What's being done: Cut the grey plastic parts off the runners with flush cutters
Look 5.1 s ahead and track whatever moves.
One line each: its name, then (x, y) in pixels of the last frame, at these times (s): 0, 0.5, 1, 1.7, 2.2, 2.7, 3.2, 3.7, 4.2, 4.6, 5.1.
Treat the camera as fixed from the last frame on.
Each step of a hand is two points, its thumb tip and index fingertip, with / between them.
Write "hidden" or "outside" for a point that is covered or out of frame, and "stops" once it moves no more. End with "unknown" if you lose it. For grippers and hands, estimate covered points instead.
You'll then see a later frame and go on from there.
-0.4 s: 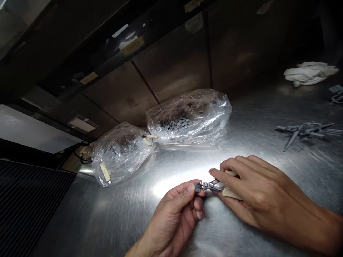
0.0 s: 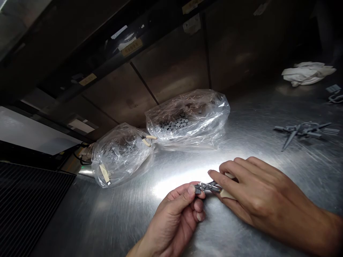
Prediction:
left hand: (198, 186)/(202, 188) (197, 185)/(201, 188) (195, 185)/(198, 182) (197, 185)/(200, 182) (197, 186)/(202, 184) (197, 185)/(200, 185) (197, 186)/(200, 186) (194, 183)/(197, 181) (195, 185)/(197, 185) stops

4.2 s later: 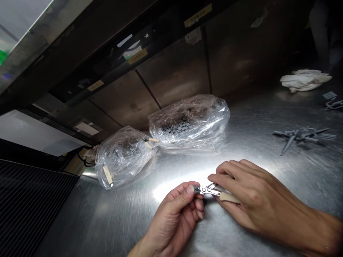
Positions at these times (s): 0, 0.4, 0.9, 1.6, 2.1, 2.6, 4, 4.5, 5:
flush cutters with cream handles: (216, 191) (216, 193) (216, 194) (209, 203) (217, 196) (220, 203) (218, 185) (214, 190) (215, 190)
small grey plastic part: (196, 189) (196, 190) (197, 191) (172, 180) (194, 198) hidden (186, 206) stops
small grey plastic part: (202, 201) (202, 201) (202, 201) (202, 201) (202, 192) (202, 197) (194, 191) stops
left hand: (196, 187)/(199, 187) (197, 187)/(199, 187) (198, 188)/(200, 187) (173, 175)/(176, 172) (189, 183)/(196, 186) (202, 196)/(207, 197) (190, 183)/(194, 195) (191, 182)/(198, 189) (193, 182)/(200, 191)
right hand: (223, 189)/(209, 185) (223, 189)/(213, 187) (225, 188)/(214, 189) (209, 202)/(207, 199) (210, 197)/(204, 196) (213, 203)/(205, 199) (226, 186)/(213, 181) (222, 187)/(212, 183) (222, 188)/(213, 182)

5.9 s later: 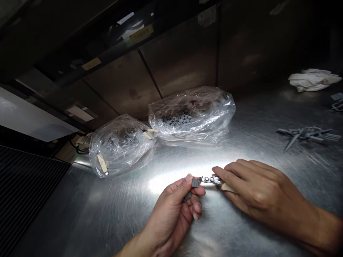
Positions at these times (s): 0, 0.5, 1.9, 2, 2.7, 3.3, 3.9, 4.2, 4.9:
flush cutters with cream handles: (218, 181) (213, 183) (214, 184) (214, 184) (214, 187) (214, 188) (214, 188) (218, 179) (219, 176)
right hand: (224, 180)/(216, 173) (219, 179)/(210, 174) (222, 180)/(212, 178) (221, 181)/(211, 178) (222, 182)/(212, 179) (222, 186)/(213, 182) (222, 190)/(215, 187) (224, 179)/(218, 180) (223, 175)/(218, 177)

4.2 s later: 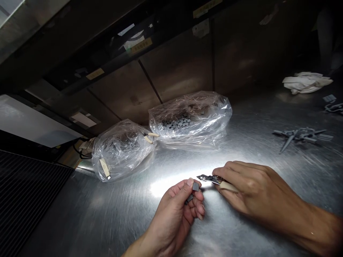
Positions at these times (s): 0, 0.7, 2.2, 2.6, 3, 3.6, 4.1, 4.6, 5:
small grey plastic part: (196, 186) (195, 187) (202, 192) (203, 194) (204, 195) (198, 187) stops
left hand: (196, 180)/(201, 189) (195, 182)/(201, 186) (206, 189)/(206, 187) (206, 193)/(205, 189) (207, 195)/(204, 192) (197, 188)/(198, 177) (196, 185)/(195, 178) (199, 189)/(197, 179) (201, 189)/(199, 179)
right hand: (222, 181)/(216, 182) (221, 177)/(216, 179) (222, 177)/(213, 173) (221, 178)/(212, 174) (220, 177)/(212, 174) (221, 177)/(214, 173) (221, 181)/(214, 176) (222, 181)/(216, 177) (223, 183)/(216, 178)

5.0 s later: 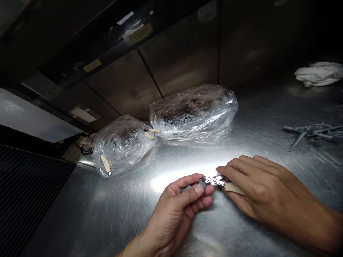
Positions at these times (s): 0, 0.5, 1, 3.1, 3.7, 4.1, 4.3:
flush cutters with cream handles: (220, 182) (220, 183) (221, 183) (210, 177) stops
small grey plastic part: (202, 183) (203, 183) (203, 184) (191, 176) stops
left hand: (204, 187)/(201, 177) (204, 188)/(202, 178) (205, 188)/(202, 177) (191, 172)/(195, 178) (188, 170)/(194, 182) (190, 170)/(193, 180) (191, 171)/(193, 181)
right hand: (228, 181)/(220, 176) (229, 183)/(220, 177) (228, 184)/(221, 180) (216, 180)/(205, 175) (219, 172)/(210, 167) stops

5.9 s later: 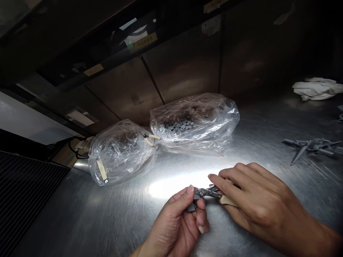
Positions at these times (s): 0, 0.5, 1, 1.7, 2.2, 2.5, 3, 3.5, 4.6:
flush cutters with cream handles: (215, 193) (215, 195) (221, 184) (217, 188) (215, 190) (215, 189) (215, 190) (215, 191) (220, 182)
left hand: (196, 188)/(198, 198) (195, 186)/(197, 200) (198, 188)/(198, 186) (194, 190)/(194, 184) (197, 192)/(195, 186) (199, 193)/(198, 185) (200, 193)/(198, 185) (199, 192)/(199, 185) (197, 192)/(197, 182)
right hand: (224, 188)/(211, 181) (223, 188)/(212, 181) (229, 180)/(217, 176) (224, 185)/(215, 184) (223, 187)/(214, 181) (223, 187)/(216, 182) (223, 187)/(217, 185) (223, 189)/(217, 187) (224, 182)/(220, 183)

